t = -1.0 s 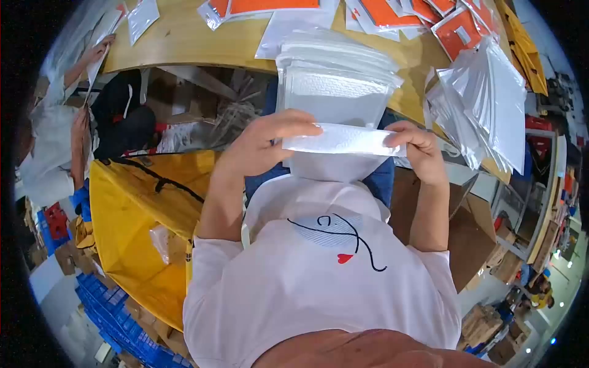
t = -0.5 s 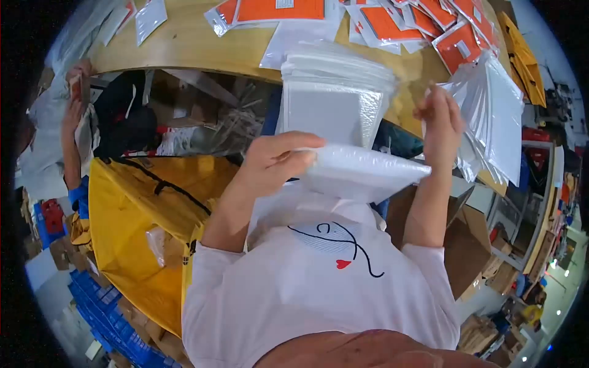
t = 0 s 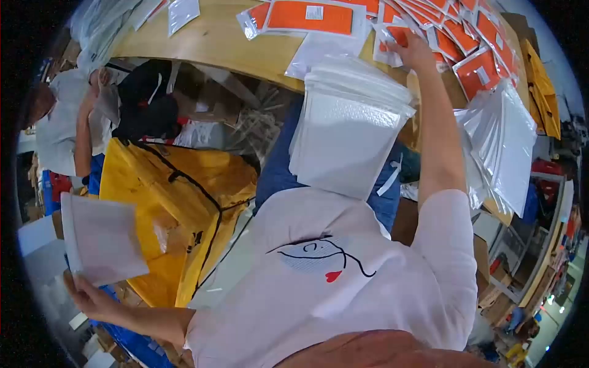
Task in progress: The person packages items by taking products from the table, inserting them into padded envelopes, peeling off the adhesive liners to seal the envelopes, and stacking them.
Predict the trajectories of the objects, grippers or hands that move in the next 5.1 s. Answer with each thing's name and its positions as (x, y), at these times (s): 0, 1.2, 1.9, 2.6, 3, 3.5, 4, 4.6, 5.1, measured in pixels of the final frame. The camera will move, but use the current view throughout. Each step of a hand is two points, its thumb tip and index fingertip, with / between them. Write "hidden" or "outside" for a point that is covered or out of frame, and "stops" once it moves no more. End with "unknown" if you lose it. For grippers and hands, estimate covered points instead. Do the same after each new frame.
white padded envelope: (346, 143) (417, 90) (354, 156) (349, 154) (355, 160) (352, 167) (352, 169) (351, 171) (168, 194)
white adhesive liner strip: hidden hidden hidden hidden (413, 148) (362, 179) hidden hidden hidden
left hand: (75, 275)/(67, 273) (331, 151)/(343, 139) (307, 123)/(314, 135) (319, 146)/(320, 141) (313, 143)/(316, 133) (324, 154)/(328, 144) (314, 153)/(321, 143) (312, 161)/(324, 149) (103, 226)/(95, 209)
right hand: (390, 45)/(405, 33) (486, 85)/(493, 65) (374, 153)/(375, 135) (338, 156)/(338, 144) (443, 162)/(443, 155) (376, 171)/(379, 167) (399, 172)/(408, 155) (401, 162)/(397, 157) (432, 83)/(436, 71)

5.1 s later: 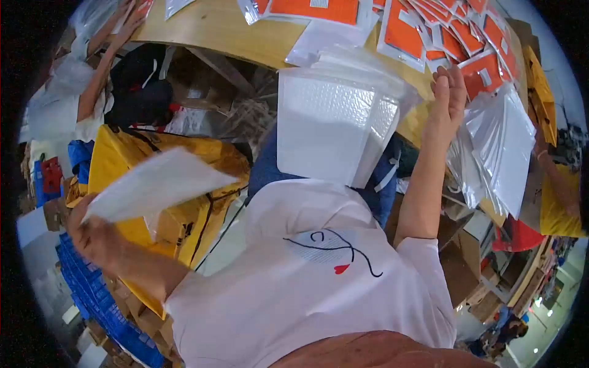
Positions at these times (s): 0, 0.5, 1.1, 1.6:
stack of white padded envelopes: (339, 120) (339, 120) (358, 131) (341, 132)
orange product in clear sleeve: (403, 33) (403, 31) (402, 68) (402, 68)
left hand: (91, 220)/(82, 202) (268, 151)/(270, 140) (330, 144)/(328, 110) (316, 146)/(310, 130)
right hand: (442, 81)/(445, 69) (391, 62)/(403, 44) (400, 144)/(408, 122) (402, 121)/(403, 94)

